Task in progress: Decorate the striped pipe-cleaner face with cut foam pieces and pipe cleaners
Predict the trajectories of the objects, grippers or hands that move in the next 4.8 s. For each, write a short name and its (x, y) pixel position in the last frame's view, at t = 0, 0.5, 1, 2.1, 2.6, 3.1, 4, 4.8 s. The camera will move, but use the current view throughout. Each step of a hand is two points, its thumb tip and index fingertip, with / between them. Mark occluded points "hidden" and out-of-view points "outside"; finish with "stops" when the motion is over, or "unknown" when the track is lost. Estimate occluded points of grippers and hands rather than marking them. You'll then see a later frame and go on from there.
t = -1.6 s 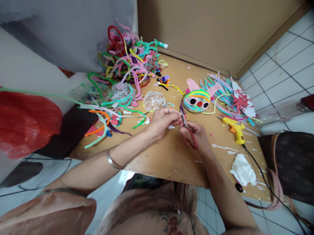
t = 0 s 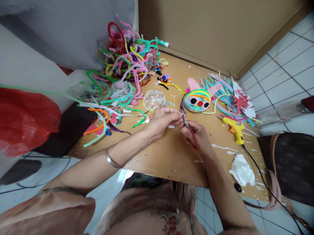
small white foam piece: (182, 114) (182, 113) (182, 114) (184, 116) (187, 123) (188, 124) (187, 124) (175, 130)
left hand: (183, 116)/(180, 118) (183, 116)/(180, 117) (183, 117)/(180, 118) (187, 118)/(183, 119) (193, 126)/(187, 127) (188, 124)/(187, 124) (185, 128)/(186, 124) (180, 119)/(184, 121)
right hand: (180, 130)/(182, 133) (179, 131)/(182, 134) (180, 131)/(183, 133) (192, 134)/(187, 128) (187, 125)/(186, 127) (188, 123)/(188, 127) (187, 122)/(187, 125) (188, 123)/(185, 122)

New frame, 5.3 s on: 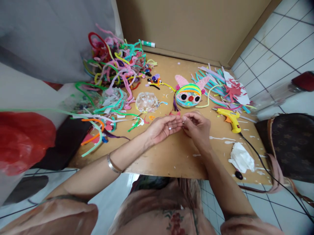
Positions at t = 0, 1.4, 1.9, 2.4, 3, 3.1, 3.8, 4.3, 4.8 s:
small white foam piece: (170, 128) (168, 124) (166, 123) hidden hidden hidden (167, 124) (168, 126) (173, 123)
small white foam piece: (184, 121) (181, 119) (174, 126) (169, 132) stops
left hand: (175, 117)/(179, 118) (160, 105)/(179, 106) (158, 102)/(177, 105) (146, 96)/(153, 103) (152, 99)/(159, 106) (153, 100)/(160, 107) (161, 104)/(178, 107) stops
right hand: (183, 117)/(182, 118) (182, 118)/(178, 118) (187, 115)/(183, 114) (175, 127)/(171, 129) (169, 132)/(168, 134) (169, 131)/(167, 133) (171, 127)/(171, 128) (170, 128)/(168, 125) (172, 127)/(170, 131)

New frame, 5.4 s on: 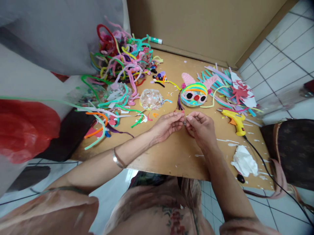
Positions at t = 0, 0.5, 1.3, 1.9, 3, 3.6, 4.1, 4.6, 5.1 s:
small white foam piece: (185, 117) (185, 118) (178, 111) (179, 111) (179, 111) (182, 111) (180, 112) (182, 114) (183, 114)
small white foam piece: (172, 131) (172, 131) (172, 131) hidden (182, 112) hidden hidden hidden hidden
left hand: (184, 114)/(184, 116) (190, 118)/(185, 121) (181, 111)/(177, 114) (182, 113)/(176, 115) (183, 111)/(177, 114) (183, 114)/(180, 117) (181, 114)/(178, 116) (182, 116)/(180, 118) (183, 114)/(180, 117)
right hand: (186, 116)/(189, 118) (186, 117)/(187, 120) (175, 140)/(175, 140) (174, 148)/(173, 155) (183, 114)/(184, 117) (182, 112)/(184, 115) (184, 113)/(183, 109) (182, 115)/(180, 116) (181, 114)/(181, 116)

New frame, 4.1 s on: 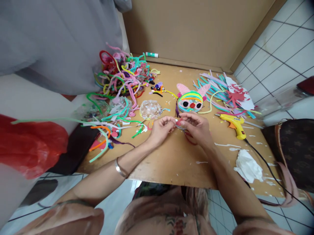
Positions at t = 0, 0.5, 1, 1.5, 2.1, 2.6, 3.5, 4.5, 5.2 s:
right hand: (180, 122)/(179, 117) (177, 123)/(177, 124) (177, 123)/(177, 124) (179, 121)/(178, 123) (177, 123)/(180, 125) stops

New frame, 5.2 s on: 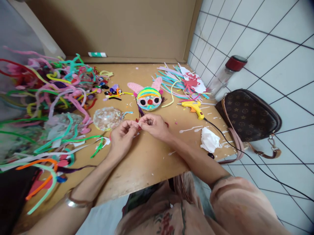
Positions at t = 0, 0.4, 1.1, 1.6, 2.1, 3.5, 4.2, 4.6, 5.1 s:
right hand: (139, 125)/(140, 126) (139, 124)/(140, 125) (138, 123)/(141, 125) (135, 122)/(141, 123) (136, 126)/(137, 120) (134, 124)/(139, 123) (136, 125)/(141, 125) (133, 126)/(137, 123) (136, 125)/(138, 124)

